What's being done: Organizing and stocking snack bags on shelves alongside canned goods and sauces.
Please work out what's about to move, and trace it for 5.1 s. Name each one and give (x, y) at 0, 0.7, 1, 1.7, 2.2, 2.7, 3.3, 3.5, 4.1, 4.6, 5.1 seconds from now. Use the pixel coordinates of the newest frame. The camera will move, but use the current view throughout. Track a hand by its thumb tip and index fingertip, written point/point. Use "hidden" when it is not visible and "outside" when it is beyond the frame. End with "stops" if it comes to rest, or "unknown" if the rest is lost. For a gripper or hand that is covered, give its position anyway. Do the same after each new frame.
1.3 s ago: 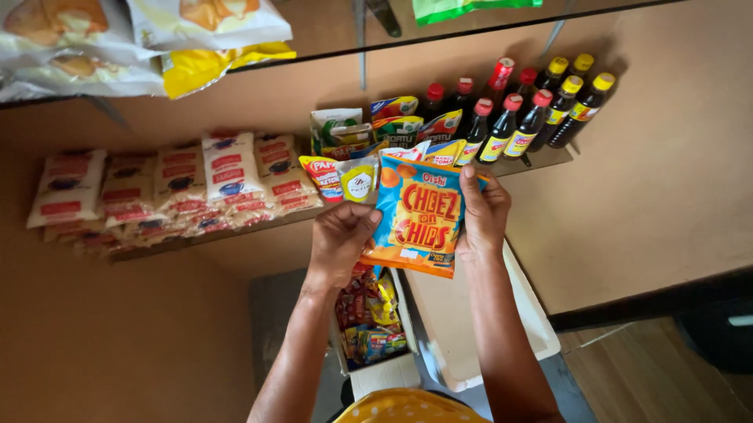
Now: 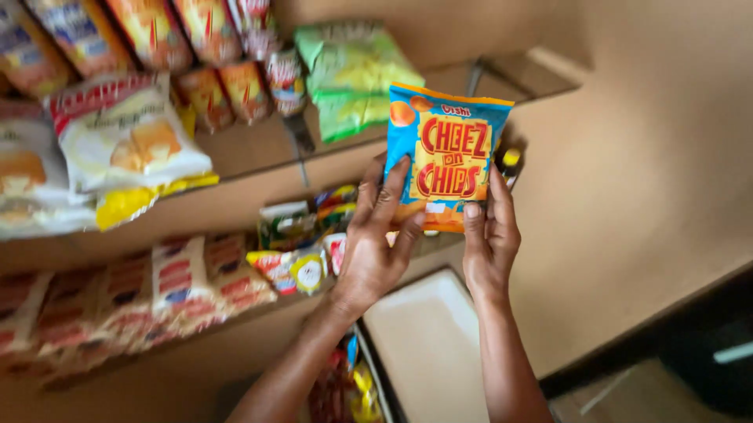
blue and orange Cheez on Chips snack bag: (447, 159) (468, 38) (444, 57) (435, 95) (422, 91) (418, 91) (428, 85) stops
left hand: (418, 212)/(401, 158) (455, 89)/(469, 42) (443, 98)/(453, 56) (428, 143)/(433, 65) (377, 135)/(380, 59) (375, 144)/(382, 50) (383, 147)/(383, 50) (382, 146)/(378, 55) (412, 157)/(413, 62) (395, 332)/(373, 271) (361, 363)/(340, 307)
right hand: (471, 203)/(492, 166) (500, 67)/(508, 37) (480, 69)/(480, 45) (452, 81)/(451, 71) (441, 80)/(437, 67) (438, 75)/(432, 64) (442, 48)/(439, 31) (424, 54)/(413, 47) (433, 85)/(420, 54) (382, 292)/(372, 271) (349, 335)/(340, 316)

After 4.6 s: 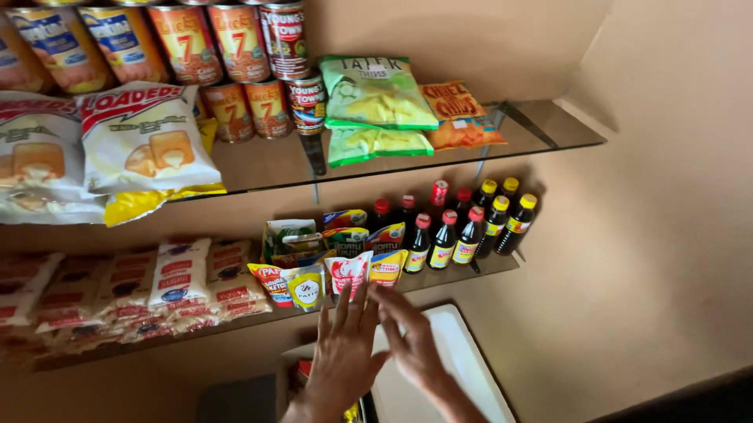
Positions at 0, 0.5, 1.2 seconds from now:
left hand: (387, 356)/(373, 291) (349, 381)/(337, 320) outside/(312, 397)
right hand: (379, 313)/(372, 291) (341, 350)/(335, 329) (311, 399)/(306, 390)

